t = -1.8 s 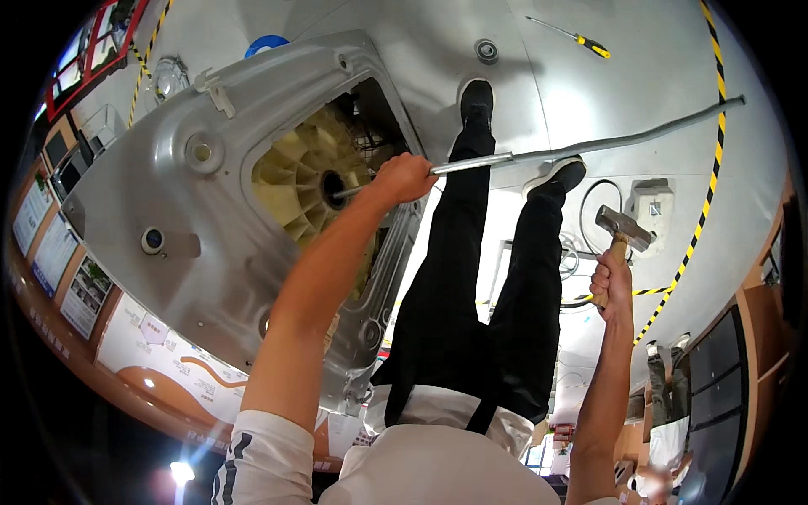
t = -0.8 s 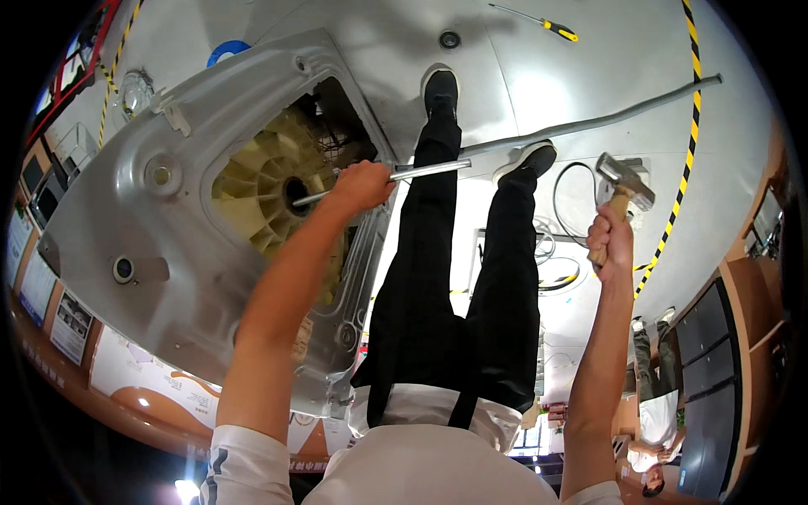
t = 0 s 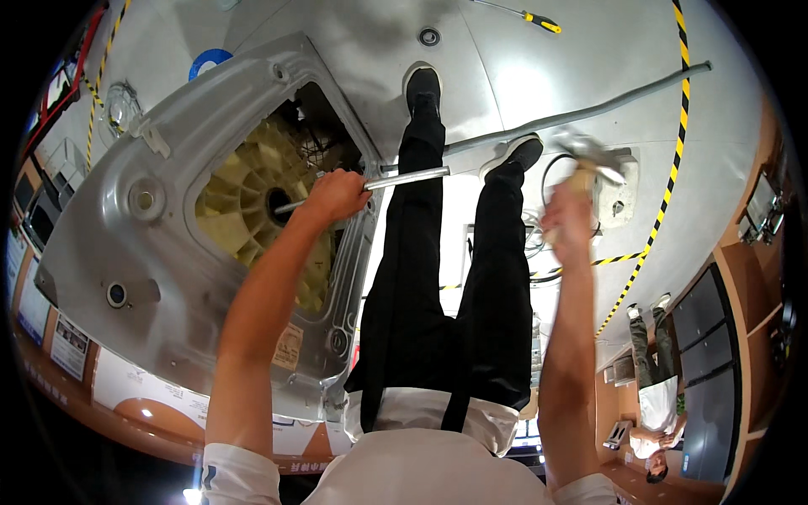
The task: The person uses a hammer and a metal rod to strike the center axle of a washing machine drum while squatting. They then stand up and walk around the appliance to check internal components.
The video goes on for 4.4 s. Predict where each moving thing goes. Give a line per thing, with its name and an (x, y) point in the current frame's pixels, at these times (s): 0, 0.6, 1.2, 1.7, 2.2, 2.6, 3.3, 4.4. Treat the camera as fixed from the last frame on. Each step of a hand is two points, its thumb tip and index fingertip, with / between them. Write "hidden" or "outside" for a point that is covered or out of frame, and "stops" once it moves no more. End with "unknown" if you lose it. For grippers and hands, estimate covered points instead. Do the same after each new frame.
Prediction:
hammer with wooden handle: (582, 178) (566, 221) (606, 198) (510, 194) (490, 189) (581, 207) (586, 179) (568, 216)
left hand: (367, 193)/(358, 190) (374, 187)/(368, 183) (373, 184)/(366, 184) (362, 172)/(352, 173) (372, 185)/(359, 188) (380, 181)/(372, 181) (369, 184)/(357, 184) (377, 183)/(372, 179)
right hand: (556, 187)/(559, 196) (550, 233)/(557, 236) (588, 212)/(594, 210) (493, 218)/(501, 215) (472, 211)/(484, 211) (564, 222)/(571, 226) (565, 183)/(566, 192) (555, 227)/(560, 230)

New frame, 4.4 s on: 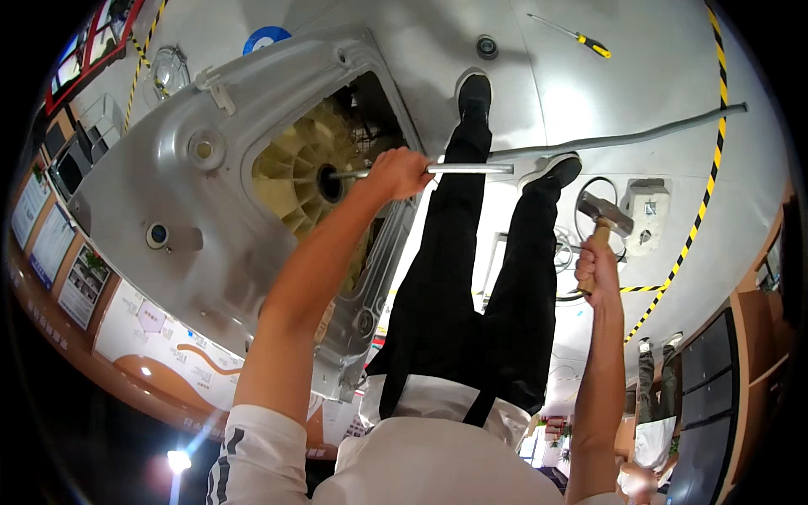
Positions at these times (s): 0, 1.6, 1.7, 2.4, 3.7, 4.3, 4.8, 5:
long silver metal rod: (423, 168) (412, 162) (413, 162) (410, 164) (451, 360) (493, 369) (563, 334) (513, 348)
hammer with wooden handle: (600, 234) (547, 218) (554, 222) (560, 183) (666, 311) (640, 286) (586, 315) (556, 332)
left hand: (426, 176)/(420, 172) (412, 168)/(405, 169) (413, 172)/(407, 172) (413, 171)/(405, 171) (457, 364)/(458, 363) (489, 365)/(500, 367) (567, 342)/(576, 340) (504, 345)/(516, 345)
right hand: (586, 242)/(591, 246) (533, 231)/(542, 235) (546, 235)/(554, 240) (541, 201)/(550, 201) (659, 309)/(661, 324) (642, 297)/(648, 305) (598, 326)/(599, 331) (570, 346)/(571, 353)

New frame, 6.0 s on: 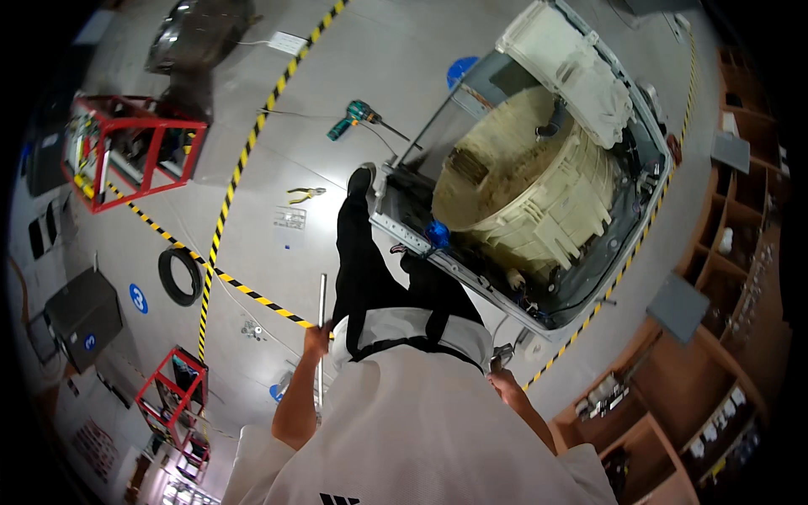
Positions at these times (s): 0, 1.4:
long silver metal rod: (319, 338) (278, 228)
hammer with wooden handle: (500, 361) (414, 376)
left hand: (330, 319)/(329, 336) (294, 220)/(279, 236)
right hand: (487, 377)/(490, 379) (391, 389)/(391, 393)

